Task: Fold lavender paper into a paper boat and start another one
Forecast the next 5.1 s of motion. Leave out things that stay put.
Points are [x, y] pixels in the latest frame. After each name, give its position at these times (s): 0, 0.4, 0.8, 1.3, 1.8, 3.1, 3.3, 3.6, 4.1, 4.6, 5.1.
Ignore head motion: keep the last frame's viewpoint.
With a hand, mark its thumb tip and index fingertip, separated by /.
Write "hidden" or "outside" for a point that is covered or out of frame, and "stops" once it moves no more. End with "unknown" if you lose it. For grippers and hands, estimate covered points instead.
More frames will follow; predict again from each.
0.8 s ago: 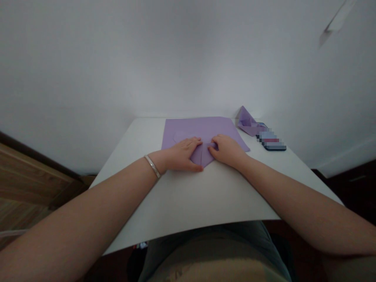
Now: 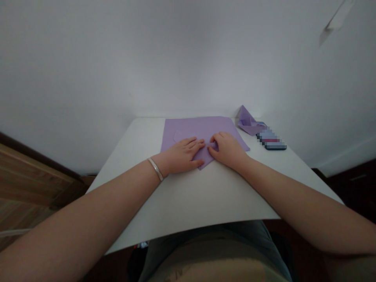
right hand: [210, 147]/[211, 143] [207, 163]/[207, 161] [205, 166]/[206, 161] [206, 165]/[207, 161] [207, 162]/[211, 157] [213, 147]/[215, 148] [211, 148]/[214, 149] [211, 148]/[214, 149] [211, 147]/[213, 146] [209, 162]/[207, 163] [211, 171]/[205, 172]

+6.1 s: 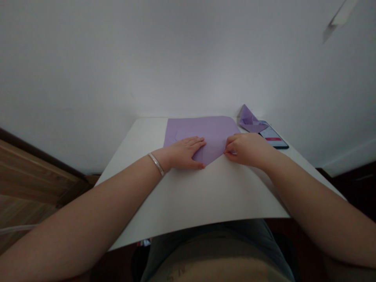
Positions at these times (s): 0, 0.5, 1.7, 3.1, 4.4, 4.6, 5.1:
partly folded lavender paper: [208, 146] [208, 146] [209, 146] [209, 145] [210, 145] [211, 144] [215, 136]
left hand: [203, 168]/[204, 143] [202, 168]/[203, 144] [202, 167]/[203, 143] [211, 160]/[206, 143] [206, 172]/[206, 145] [204, 165]/[204, 153] [205, 144]/[203, 143]
right hand: [229, 152]/[229, 155] [235, 146]/[236, 147] [219, 157]/[215, 148] [215, 153]/[213, 152] [216, 157]/[215, 149] [217, 154]/[216, 150] [229, 143]/[225, 139]

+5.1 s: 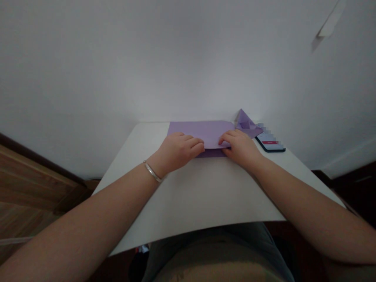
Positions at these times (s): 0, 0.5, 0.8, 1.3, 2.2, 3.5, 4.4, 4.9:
partly folded lavender paper: [210, 142] [206, 141] [207, 143] [203, 148] [207, 150] [207, 155] stops
left hand: [201, 150]/[199, 149] [188, 144]/[189, 145] [188, 143]/[193, 139] [188, 144]/[195, 136] [200, 161]/[205, 148] [202, 164]/[205, 159] [197, 158]/[193, 156] [197, 157]/[191, 156]
right hand: [224, 148]/[220, 145] [213, 154]/[212, 154] [218, 155]/[211, 148] [222, 154]/[217, 151] [218, 157]/[213, 152] [216, 166]/[210, 162] [221, 152]/[228, 155] [213, 157]/[208, 148]

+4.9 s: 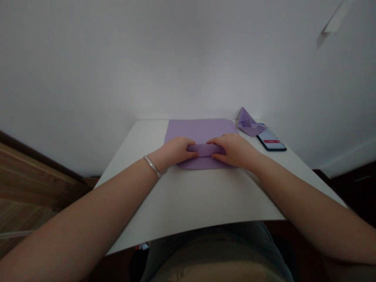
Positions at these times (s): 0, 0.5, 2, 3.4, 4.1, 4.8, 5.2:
left hand: [198, 155]/[192, 153] [191, 157]/[191, 154] [199, 153]/[197, 147] [197, 155]/[194, 147] [197, 155]/[193, 147] [198, 156]/[194, 149] [200, 156]/[196, 150]
right hand: [214, 154]/[209, 145] [207, 155]/[210, 152] [206, 155]/[208, 151] [235, 154]/[237, 152] [238, 155]/[244, 154] [218, 155]/[225, 145] [204, 156]/[213, 146]

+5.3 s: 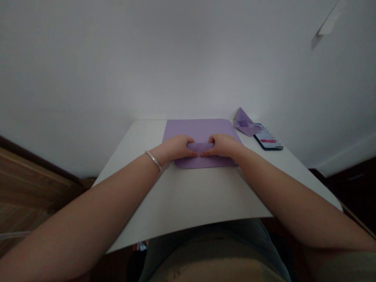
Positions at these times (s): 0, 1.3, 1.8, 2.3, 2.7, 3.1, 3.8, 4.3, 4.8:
partly folded lavender paper: [205, 152] [206, 153] [206, 153] [206, 152] [206, 147] [205, 142] [218, 122] [206, 139] [204, 147]
left hand: [199, 155]/[193, 149] [181, 158]/[179, 152] [178, 159]/[178, 152] [191, 155]/[184, 145] [194, 152]/[188, 143] [194, 141]/[183, 122] [200, 135]/[196, 129] [189, 128]/[190, 123] [196, 147]/[202, 143]
right hand: [200, 155]/[209, 145] [230, 155]/[237, 154] [234, 156]/[239, 154] [226, 152]/[230, 151] [221, 139]/[224, 139] [219, 125]/[217, 123] [212, 132]/[212, 126] [221, 138]/[216, 138] [214, 150]/[211, 150]

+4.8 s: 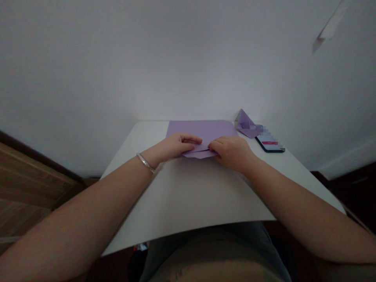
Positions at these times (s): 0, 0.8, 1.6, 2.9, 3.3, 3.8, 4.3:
left hand: [196, 148]/[202, 143] [206, 165]/[203, 158] [198, 156]/[193, 157] [197, 156]/[192, 154] [198, 156]/[194, 154] [191, 156]/[188, 156] [187, 157]/[187, 154]
right hand: [215, 151]/[212, 151] [205, 160]/[204, 156] [218, 156]/[216, 155] [232, 156]/[232, 152] [206, 155]/[206, 155] stops

